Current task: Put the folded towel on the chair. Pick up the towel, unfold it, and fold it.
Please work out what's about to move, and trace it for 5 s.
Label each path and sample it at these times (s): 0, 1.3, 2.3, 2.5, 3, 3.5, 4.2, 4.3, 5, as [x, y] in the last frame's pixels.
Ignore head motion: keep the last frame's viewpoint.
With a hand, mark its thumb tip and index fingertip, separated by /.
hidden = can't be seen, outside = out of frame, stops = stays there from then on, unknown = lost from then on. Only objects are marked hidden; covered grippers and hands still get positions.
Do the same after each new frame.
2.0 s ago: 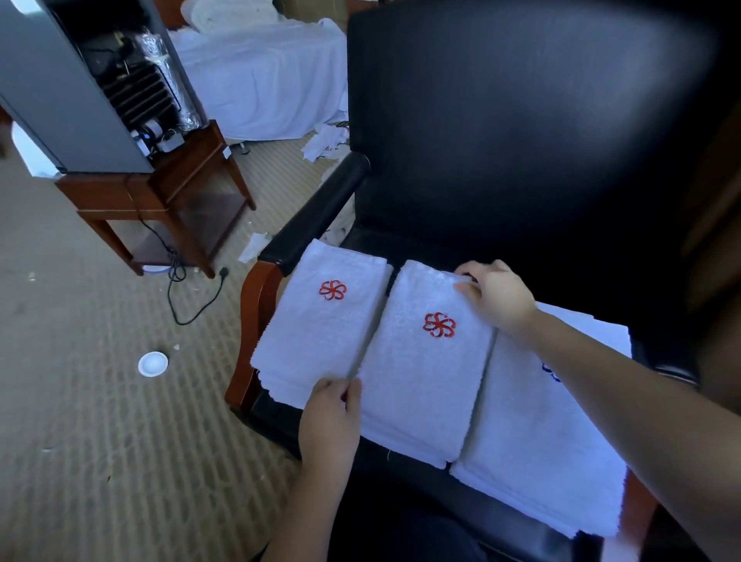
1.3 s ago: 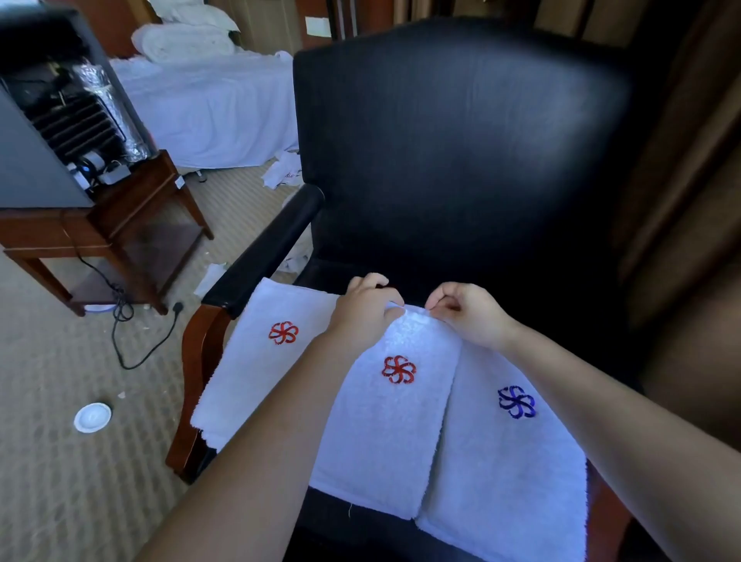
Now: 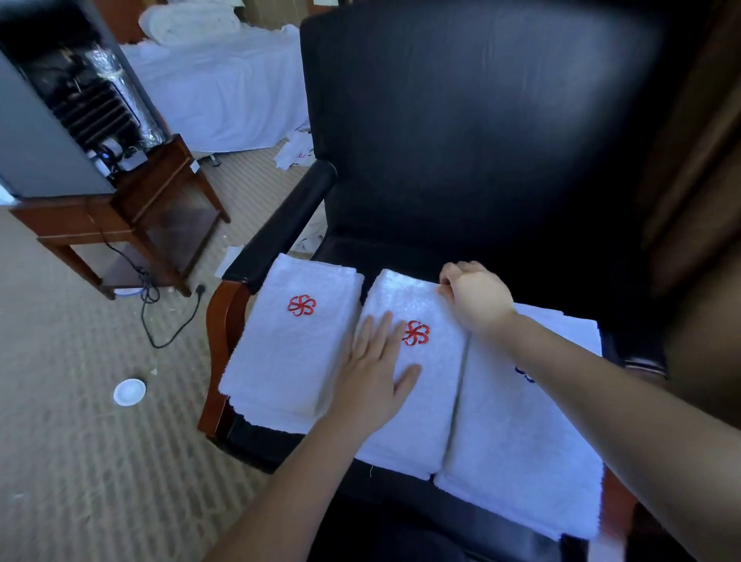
left hand: [418, 362]/[403, 317] [417, 365]/[403, 332] [293, 531]/[274, 437] outside/[169, 519] unknown
right hand: [448, 284]/[448, 283] [387, 281]/[383, 284] [432, 409]/[413, 385] [391, 478]/[373, 441] outside unknown

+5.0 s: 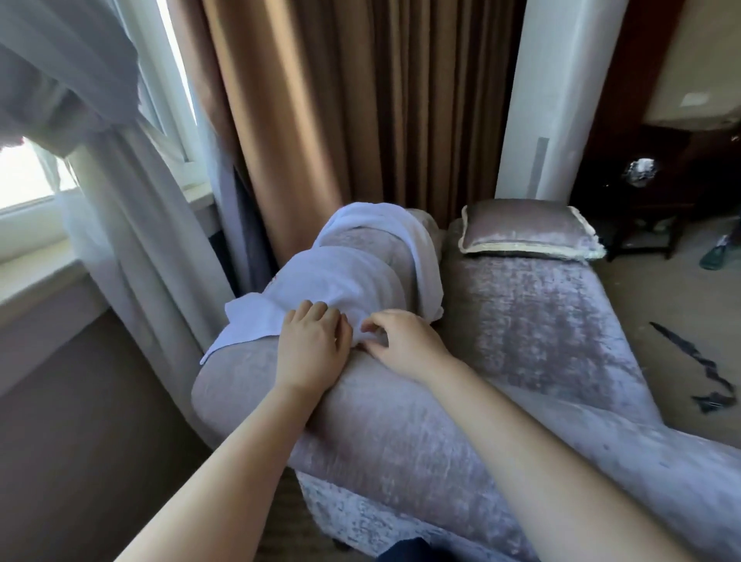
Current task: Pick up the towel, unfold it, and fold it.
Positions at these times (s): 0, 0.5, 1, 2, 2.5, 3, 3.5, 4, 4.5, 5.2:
long white towel with red flower: [330, 290] [318, 286] [318, 287] [445, 316] [554, 339] outside hidden [500, 469] [466, 413] [427, 444]
left hand: [337, 315]/[328, 338] [344, 325]/[337, 315] [332, 315]/[333, 318] [348, 337]/[347, 341] [311, 274]/[324, 277] [117, 15]/outside unknown
right hand: [361, 338]/[362, 325] [368, 305]/[373, 315] [396, 318]/[389, 308] [674, 328]/[638, 311] outside unknown

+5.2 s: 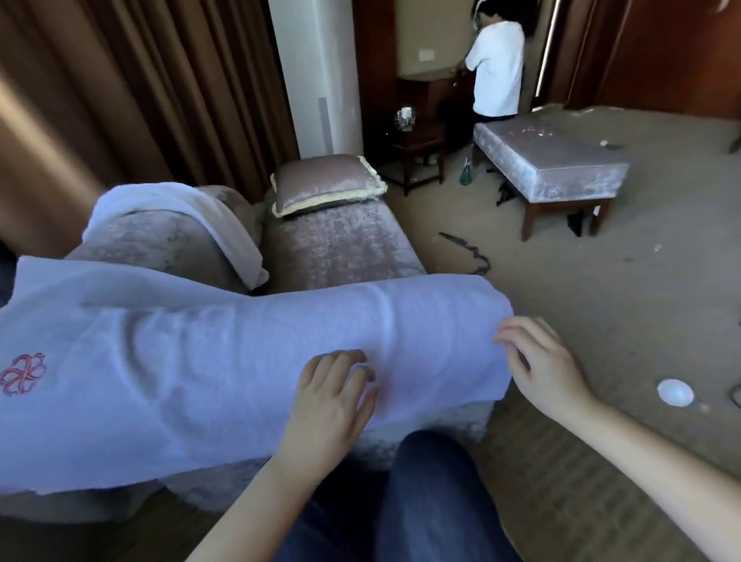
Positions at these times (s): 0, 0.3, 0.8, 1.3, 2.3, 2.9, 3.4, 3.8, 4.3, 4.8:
long white towel with red flower: [232, 365] [232, 365] [256, 371] [256, 369] [247, 348] [239, 357] [278, 332] [278, 332] [262, 330] [268, 332]
left hand: [368, 384]/[367, 380] [385, 425]/[385, 423] [386, 455]/[389, 431] [302, 460]/[305, 447] [268, 285]/[263, 286] [378, 303]/[373, 298] [54, 394]/[63, 371] [14, 522]/outside outside outside
right hand: [512, 339]/[499, 341] [539, 392]/[525, 374] [540, 391]/[522, 389] [572, 368]/[548, 358] [488, 285]/[495, 298] [451, 283]/[447, 268] [219, 354]/[200, 342] [115, 412]/[100, 413] [20, 367]/[29, 352] [51, 359]/[29, 350]

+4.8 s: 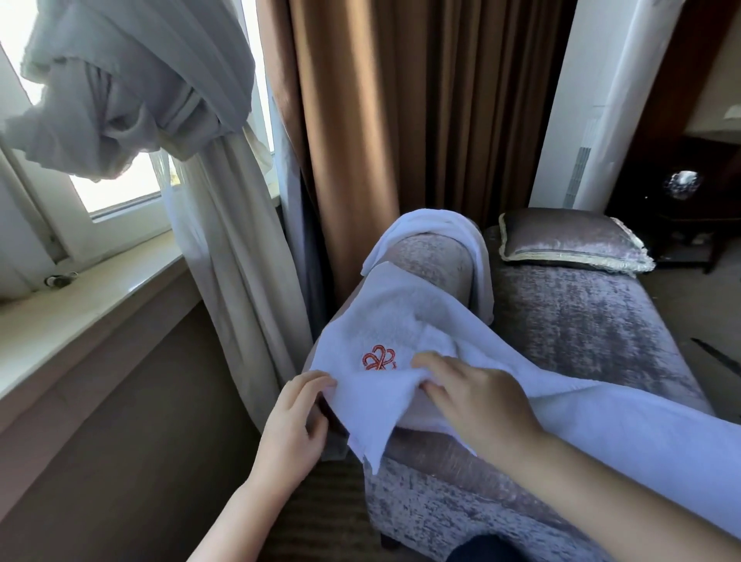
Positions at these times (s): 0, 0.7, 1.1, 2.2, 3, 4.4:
long white towel with red flower: [521, 400] [501, 396] [495, 415] [469, 425] [483, 404] [468, 429]
left hand: [313, 409]/[333, 384] [271, 345]/[287, 367] [300, 360]/[298, 358] [455, 309]/[465, 290] [442, 282]/[449, 278] [573, 347]/[564, 346]
right hand: [429, 380]/[417, 364] [405, 306]/[422, 324] [443, 314]/[444, 317] [624, 356]/[616, 352] [629, 376]/[601, 342] [702, 378]/[682, 367]

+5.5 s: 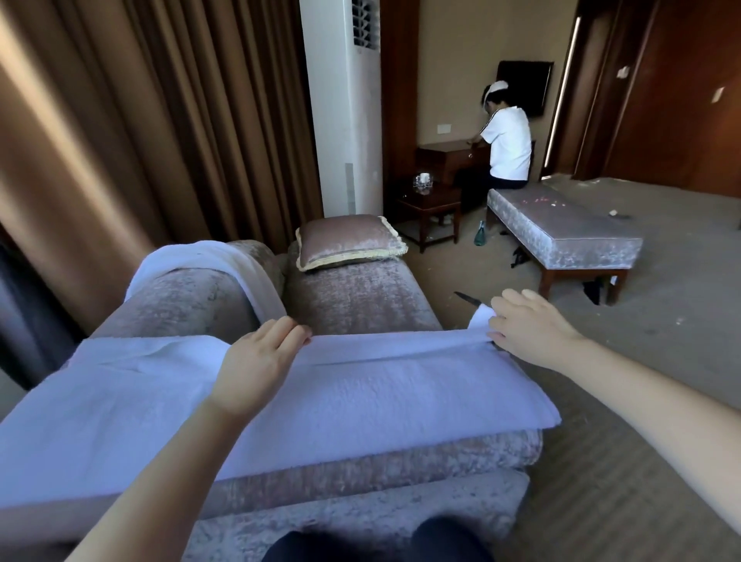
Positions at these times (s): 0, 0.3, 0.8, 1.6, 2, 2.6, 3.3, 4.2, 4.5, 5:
long white towel with red flower: [278, 406] [273, 414] [275, 415] [291, 414] [299, 412] [309, 411] [286, 413] [289, 414] [294, 415] [247, 419]
left hand: [295, 339]/[298, 334] [283, 361]/[281, 357] [274, 397]/[285, 392] [417, 363]/[410, 365] [419, 362]/[412, 365] [420, 363]/[414, 360] [366, 422]/[356, 413] [233, 418]/[244, 408] [118, 389]/[150, 362] [98, 360]/[117, 318]
right hand: [515, 341]/[520, 340] [539, 361]/[516, 358] [562, 369]/[564, 373] [515, 350]/[493, 353] [521, 343]/[510, 346] [517, 354]/[513, 349] [537, 405]/[510, 394] [414, 400]/[405, 403] [224, 417]/[236, 414] [170, 357]/[158, 347]

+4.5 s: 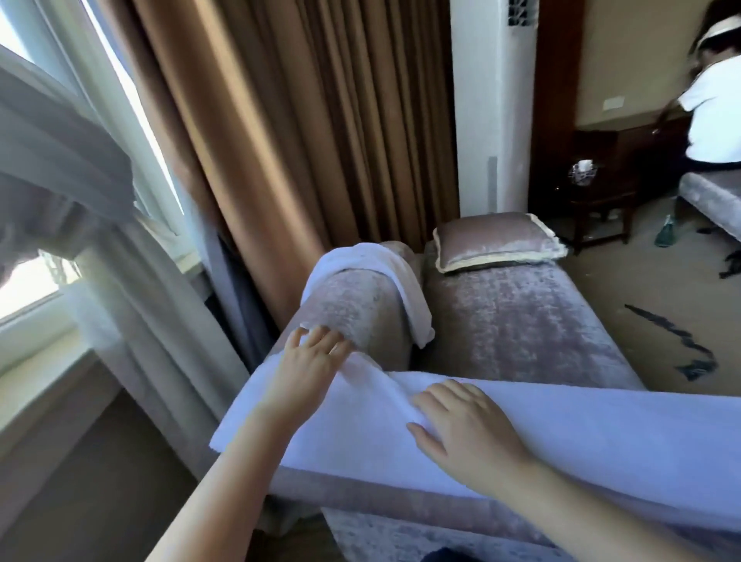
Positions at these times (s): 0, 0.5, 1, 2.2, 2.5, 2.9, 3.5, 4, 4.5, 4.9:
long white towel with red flower: [475, 435] [423, 427] [419, 422] [428, 435] [437, 432] [427, 435] [454, 422] [456, 423] stops
left hand: [315, 376]/[339, 356] [300, 349]/[315, 313] [289, 349]/[286, 333] [210, 428]/[208, 415] [293, 360]/[300, 329] [232, 405]/[236, 398] [248, 377]/[248, 359] [256, 362]/[247, 370] [259, 362]/[249, 383] [219, 354]/[214, 358]
right hand: [412, 425]/[419, 422] [357, 355]/[347, 344] [345, 397]/[331, 403] [319, 425]/[323, 416] [374, 384]/[368, 377] [348, 463]/[334, 466] [372, 398]/[363, 393] [374, 398]/[368, 379] stops

